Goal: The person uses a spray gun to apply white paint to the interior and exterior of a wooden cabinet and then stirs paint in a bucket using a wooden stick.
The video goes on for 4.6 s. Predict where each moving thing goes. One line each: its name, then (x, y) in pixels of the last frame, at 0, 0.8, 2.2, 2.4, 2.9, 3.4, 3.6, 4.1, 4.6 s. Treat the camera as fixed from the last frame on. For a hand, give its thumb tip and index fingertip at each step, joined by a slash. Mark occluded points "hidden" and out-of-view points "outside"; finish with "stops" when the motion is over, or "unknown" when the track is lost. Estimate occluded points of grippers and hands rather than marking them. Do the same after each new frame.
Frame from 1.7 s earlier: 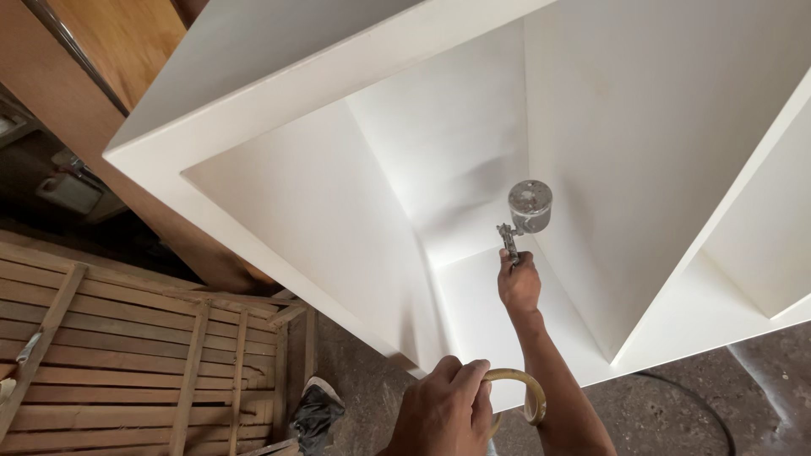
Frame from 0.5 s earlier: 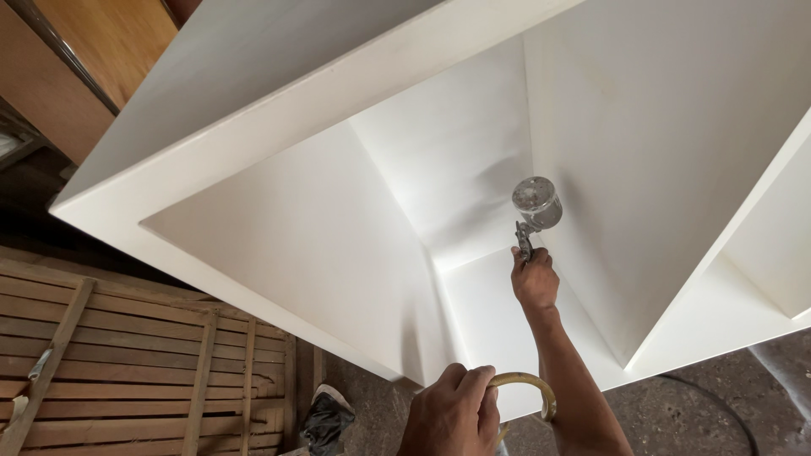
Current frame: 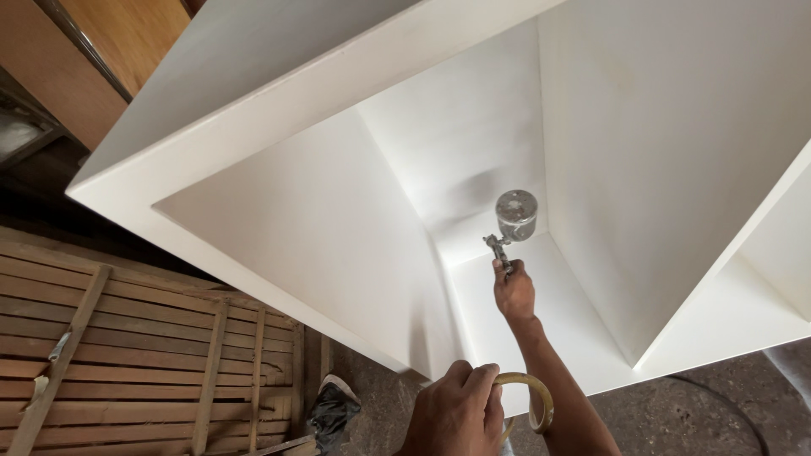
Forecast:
metal spray gun with paint cup: (508, 233) (530, 229) (540, 222) (553, 191) (589, 140) (559, 210) (544, 241) (585, 331) outside
yellowish air hose: (533, 384) (536, 384) (549, 393) (553, 390) (552, 395) (552, 414) (547, 421) outside outside
left hand: (499, 397)/(491, 371) (496, 398)/(487, 374) (510, 403)/(501, 383) (512, 403)/(505, 379) (511, 410)/(507, 386) (523, 429)/(513, 408) (520, 436)/(510, 420) outside/(451, 454) outside
right hand: (495, 260)/(506, 273) (512, 256)/(530, 266) (525, 253)/(543, 261) (536, 225)/(549, 232) (559, 186)/(578, 194) (548, 248)/(572, 255) (535, 278)/(562, 282) (561, 377)/(570, 382) outside

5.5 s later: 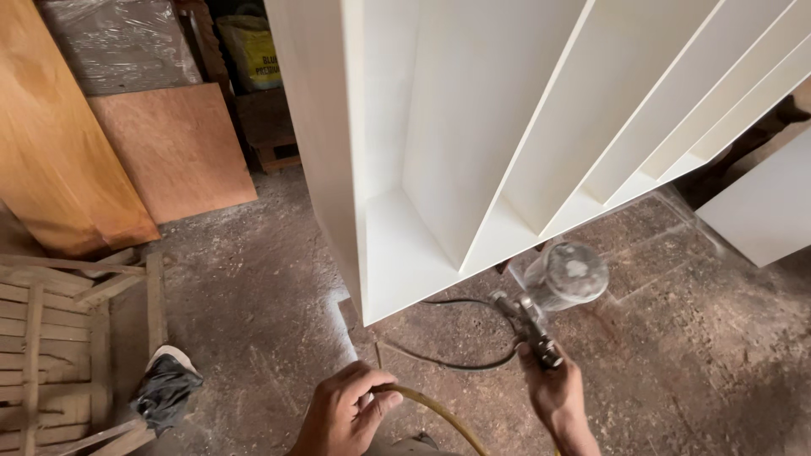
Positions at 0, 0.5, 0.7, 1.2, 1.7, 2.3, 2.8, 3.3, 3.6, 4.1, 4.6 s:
metal spray gun with paint cup: (545, 298) (532, 255) (494, 215) (442, 35) (377, 23) (377, 137) (374, 104) outside outside outside outside
yellowish air hose: (436, 408) (427, 340) (432, 297) (479, 148) (480, 122) (475, 152) (475, 136) (494, 89) (491, 101) (499, 108) (491, 85)
left hand: (392, 395)/(392, 386) (388, 325)/(384, 319) (387, 288)/(384, 277) (422, 171)/(409, 149) (447, 153)/(436, 144) (456, 170)/(443, 171) (445, 156)/(438, 152) (472, 126)/(458, 108) (461, 135)/(449, 120) (471, 128)/(459, 114) (463, 112)/(446, 96)
right hand: (521, 349)/(523, 345) (511, 304)/(509, 297) (485, 258)/(480, 255) (455, 56)/(427, 94) (384, 38)/(375, 73) (377, 150)/(379, 174) (373, 115)/(375, 140) outside outside outside outside

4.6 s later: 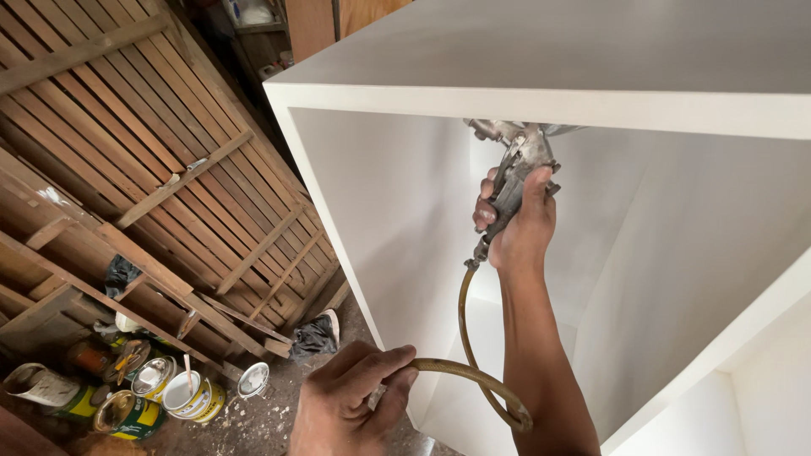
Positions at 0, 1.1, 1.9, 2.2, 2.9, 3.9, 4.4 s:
metal spray gun with paint cup: (522, 152) (501, 200) (529, 181) (535, 178) (530, 250) (481, 394) outside
yellowish air hose: (474, 375) (489, 390) (482, 376) (485, 359) (482, 389) outside outside
left hand: (407, 375)/(409, 349) (437, 378)/(441, 355) (417, 365)/(423, 347) (417, 356)/(420, 334) (431, 382)/(432, 370) outside/(439, 452) outside
right hand: (554, 166)/(501, 180) (539, 244)/(484, 225) (564, 187)/(511, 195) (578, 150)/(534, 171) (520, 257)/(504, 276) (466, 451)/(464, 448) outside

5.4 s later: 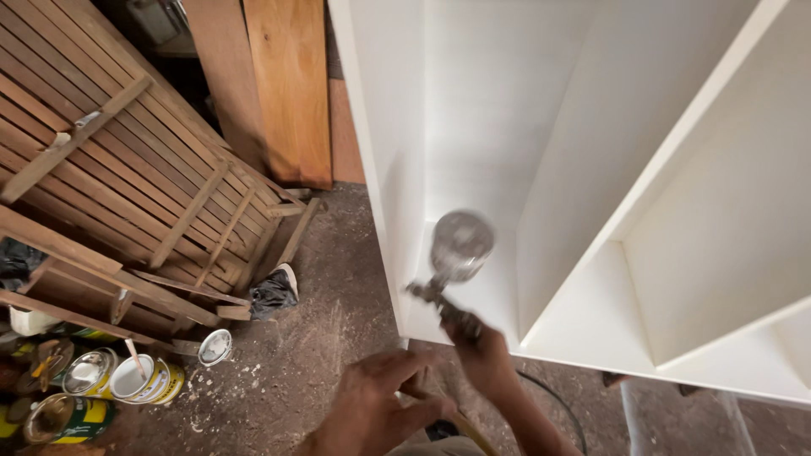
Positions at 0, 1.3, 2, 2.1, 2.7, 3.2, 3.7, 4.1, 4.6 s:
metal spray gun with paint cup: (450, 272) (498, 178) (481, 233) (476, 217) (514, 58) (493, 161) (481, 227) (479, 256) (486, 167)
yellowish air hose: (466, 428) (485, 300) (475, 313) (476, 310) (491, 271) (489, 301) (490, 323) (483, 329) (491, 309)
left hand: (448, 399)/(440, 369) (427, 299)/(425, 294) (434, 318)/(431, 308) (436, 314)/(432, 306) (430, 285)/(424, 267) (429, 299)/(428, 294) (445, 320)/(437, 312) (445, 324)/(438, 320) (426, 308)/(426, 302)
right hand: (449, 326)/(447, 319) (495, 185)/(480, 207) (471, 233)/(462, 257) (471, 219)/(461, 241) (552, 45)/(500, 75) (493, 173)/(471, 198) (477, 235)/(465, 256) (468, 258)/(461, 282) (485, 181)/(466, 205)

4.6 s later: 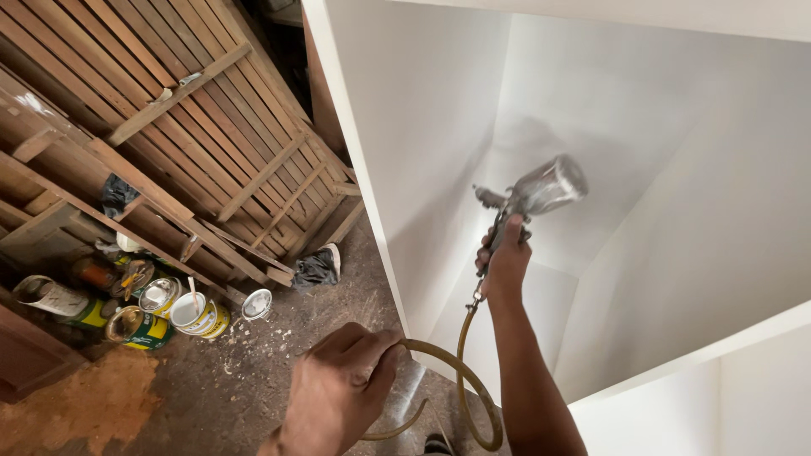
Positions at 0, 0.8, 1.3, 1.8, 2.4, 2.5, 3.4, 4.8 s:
metal spray gun with paint cup: (525, 200) (505, 247) (520, 235) (511, 272) (558, 240) (509, 217) (430, 346) (502, 89)
yellowish air hose: (460, 367) (471, 392) (475, 409) outside outside outside outside outside
left hand: (393, 346)/(396, 339) (421, 371)/(419, 364) (416, 390)/(417, 375) (402, 441)/(399, 426) outside outside outside outside
right hand: (520, 215)/(493, 235) (494, 261)/(482, 279) (509, 251)/(492, 271) (495, 285)/(486, 306) (527, 359)/(516, 305) (493, 327)/(503, 302) (441, 382)/(459, 379) (497, 211)/(525, 191)

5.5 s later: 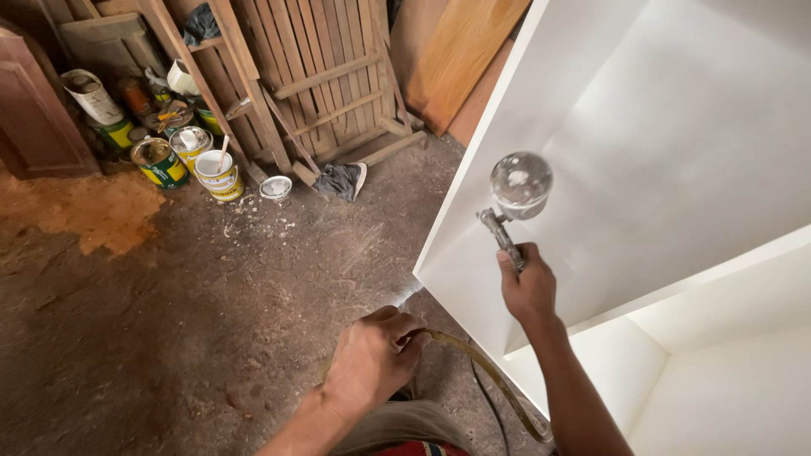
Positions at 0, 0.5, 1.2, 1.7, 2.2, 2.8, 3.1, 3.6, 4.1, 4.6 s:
metal spray gun with paint cup: (511, 209) (471, 259) (505, 304) (520, 326) (488, 265) (477, 241) (531, 179) (710, 14) (508, 214) (457, 268)
yellowish air hose: (484, 362) (482, 373) (467, 392) (491, 392) (461, 398) (463, 375) (471, 357) (494, 332) (472, 360) (468, 369)
left hand: (417, 337)/(417, 334) (440, 348)/(427, 348) (427, 307)/(426, 306) (461, 315)/(477, 315) (415, 360)/(412, 349) (400, 349)/(398, 345) (396, 328)/(405, 313) (392, 309)/(397, 293) (406, 333)/(411, 334) (428, 349)/(420, 347)
right hand: (500, 251)/(513, 255) (468, 292)/(481, 296) (513, 363)/(486, 335) (544, 399)/(505, 357) (481, 299)/(486, 296) (473, 275)/(484, 280) (521, 230)/(531, 231) (656, 111)/(666, 113) (499, 256)/(510, 257) (457, 298)/(471, 304)

